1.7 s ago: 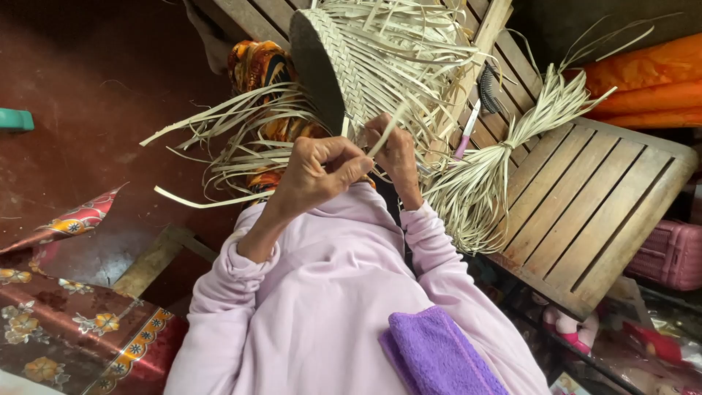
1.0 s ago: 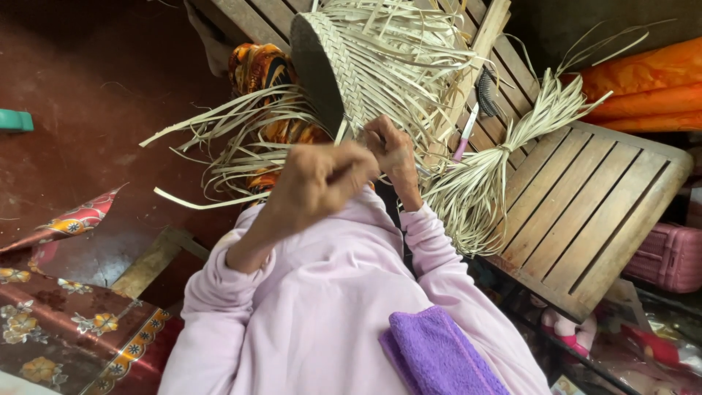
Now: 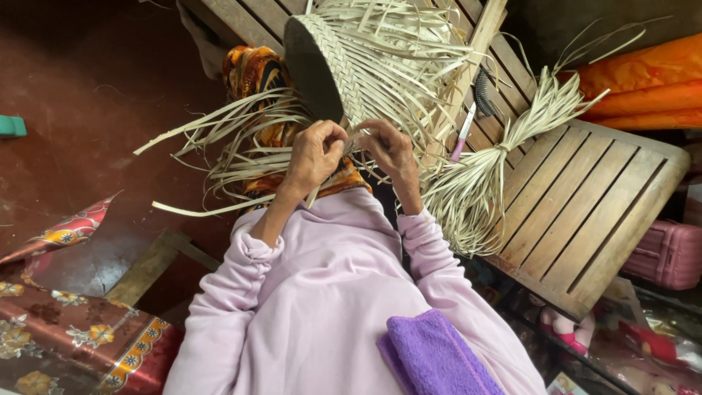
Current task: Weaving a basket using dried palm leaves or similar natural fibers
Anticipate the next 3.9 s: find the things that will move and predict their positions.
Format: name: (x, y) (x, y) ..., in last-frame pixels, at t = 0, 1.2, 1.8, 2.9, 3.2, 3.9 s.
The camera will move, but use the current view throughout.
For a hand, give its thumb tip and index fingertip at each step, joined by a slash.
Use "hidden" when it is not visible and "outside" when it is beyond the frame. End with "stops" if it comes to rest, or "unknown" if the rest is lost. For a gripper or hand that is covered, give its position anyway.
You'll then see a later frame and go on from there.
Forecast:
left hand: (340, 142)/(345, 138) (342, 125)/(345, 120) (343, 123)/(346, 117) (344, 122)/(345, 119) (346, 124)/(347, 121) (350, 123)/(349, 123)

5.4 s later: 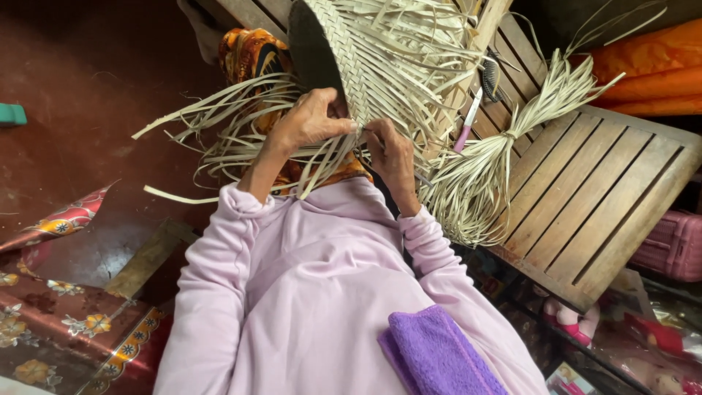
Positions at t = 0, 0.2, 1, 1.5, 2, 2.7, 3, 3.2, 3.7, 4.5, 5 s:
left hand: (350, 127)/(343, 118) (348, 128)/(340, 126) (343, 116)/(337, 117) (350, 123)/(340, 127) (352, 118)/(345, 123) (352, 116)/(347, 120) (351, 108)/(344, 114) (353, 102)/(343, 115) (358, 113)/(349, 108) (357, 124)/(345, 112) (359, 133)/(349, 130)
right hand: (367, 131)/(366, 126) (366, 130)/(365, 125) (366, 139)/(358, 128) (372, 147)/(358, 130) (401, 169)/(383, 147) (444, 197)/(436, 176) (485, 182)/(488, 169) (422, 153)/(420, 144) (376, 126)/(379, 123) (372, 127)/(370, 131) (373, 127)/(373, 132)

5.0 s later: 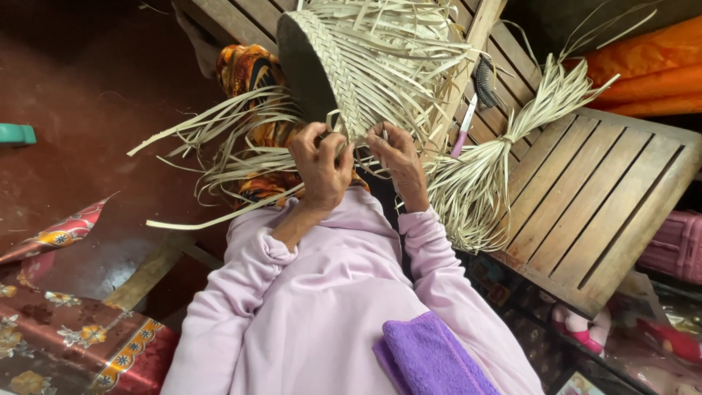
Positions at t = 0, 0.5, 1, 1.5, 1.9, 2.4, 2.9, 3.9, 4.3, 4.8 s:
thin metal weaving tool: (384, 143) (386, 149) (382, 150) (381, 141) (386, 149) (397, 156) (398, 162) (396, 163) stops
left hand: (352, 142)/(341, 139) (358, 126)/(353, 132) (344, 141)/(336, 145) (347, 133)/(339, 132) (344, 126)/(338, 127) (348, 130)/(322, 112) (357, 142)/(361, 152) (332, 112)/(331, 133) (319, 117)/(315, 131) (335, 134)/(328, 125)
right hand: (365, 136)/(366, 140) (364, 133)/(365, 136) (362, 135)/(363, 138) (360, 138)/(361, 141) (372, 142)/(373, 143) (380, 155)/(380, 160) (380, 156)/(379, 160) (378, 155)/(378, 160) (374, 158)/(373, 161) (373, 160)/(373, 163)

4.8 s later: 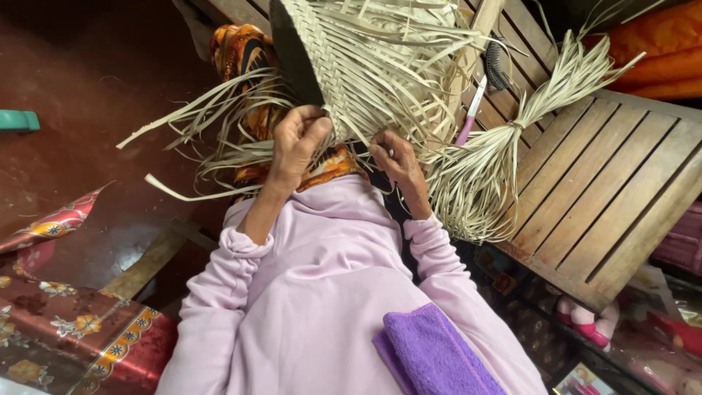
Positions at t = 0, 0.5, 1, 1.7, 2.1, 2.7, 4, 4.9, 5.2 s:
thin metal weaving tool: (392, 156) (399, 161) (402, 167) (424, 188) (429, 185) (427, 183) (383, 176) (405, 147) (411, 153)
left hand: (329, 121)/(322, 112) (343, 115)/(329, 111) (351, 117)/(335, 108) (344, 113)/(327, 109) (364, 144)/(353, 148) (363, 142)/(355, 145) (353, 322)/(387, 301) (380, 200)/(376, 210) (322, 107)/(316, 107)
right hand: (371, 148)/(371, 151) (377, 151)/(377, 155) (387, 154)/(388, 159) (403, 176)/(404, 183) (406, 172)/(406, 181) (405, 171)/(404, 177) (386, 168)/(370, 164) (404, 149)/(402, 139) (389, 148)/(383, 141)

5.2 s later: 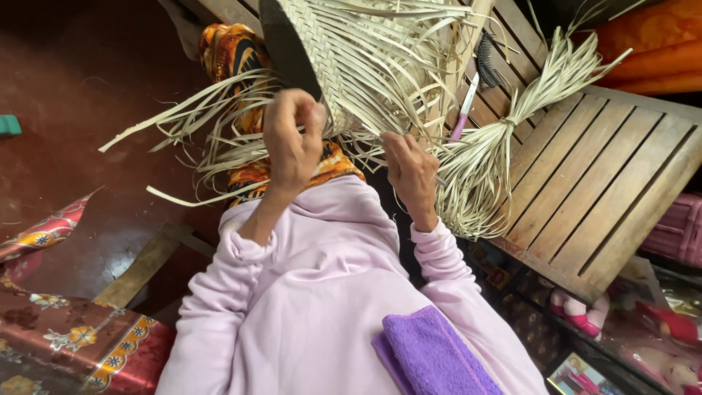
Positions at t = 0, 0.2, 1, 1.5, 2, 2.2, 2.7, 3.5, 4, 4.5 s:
thin metal weaving tool: (408, 149) (412, 153) (429, 167) (421, 161) hidden hidden hidden hidden hidden hidden
long dried palm-leaf strip: hidden hidden hidden hidden (313, 132) (319, 135) (303, 128) (253, 214) (281, 212) (294, 221)
left hand: (318, 105)/(312, 105) (323, 89)/(327, 99) (329, 96)/(325, 114) (324, 113)/(324, 116) (310, 129)/(323, 118) (322, 138)/(326, 129) (313, 186)/(305, 180) (248, 101)/(272, 101) (314, 132)/(314, 131) (322, 141)/(320, 141)
right hand: (386, 145)/(380, 137) (385, 137)/(378, 131) (373, 136)/(368, 134) (362, 130)/(355, 128) (358, 129)/(352, 127) (357, 129)/(351, 125) (357, 126)/(352, 121) (355, 128)/(349, 124) (344, 135)/(339, 127) (322, 137)/(322, 144)

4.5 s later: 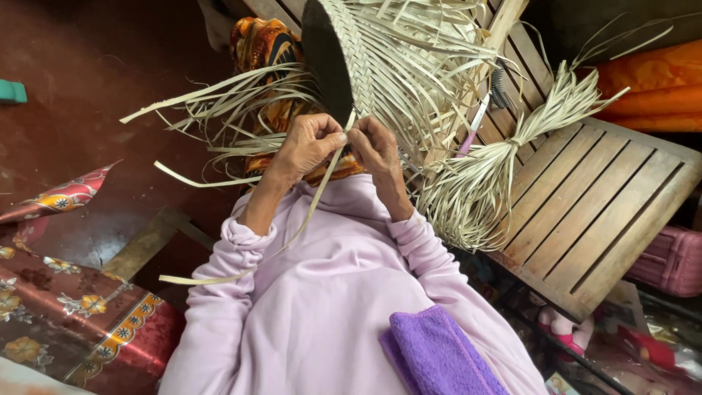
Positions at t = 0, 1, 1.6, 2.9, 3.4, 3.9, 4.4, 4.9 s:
long dried palm-leaf strip: (310, 211) (370, 214) (381, 222) (276, 118) (267, 112) (258, 101) (248, 92) (253, 89)
left hand: (346, 137)/(344, 137) (360, 123)/(357, 119) (359, 108)/(368, 108) (199, 94)/(203, 97) (278, 128)/(266, 95) (237, 91)/(248, 106) (266, 98)/(271, 102) (265, 88)/(267, 95)
right hand: (350, 131)/(349, 138) (368, 111)/(364, 117) (369, 103)/(365, 106) (314, 132)/(317, 112) (314, 125)/(320, 127) (308, 132)/(307, 131) (317, 141)/(315, 139) (305, 158)/(306, 138)

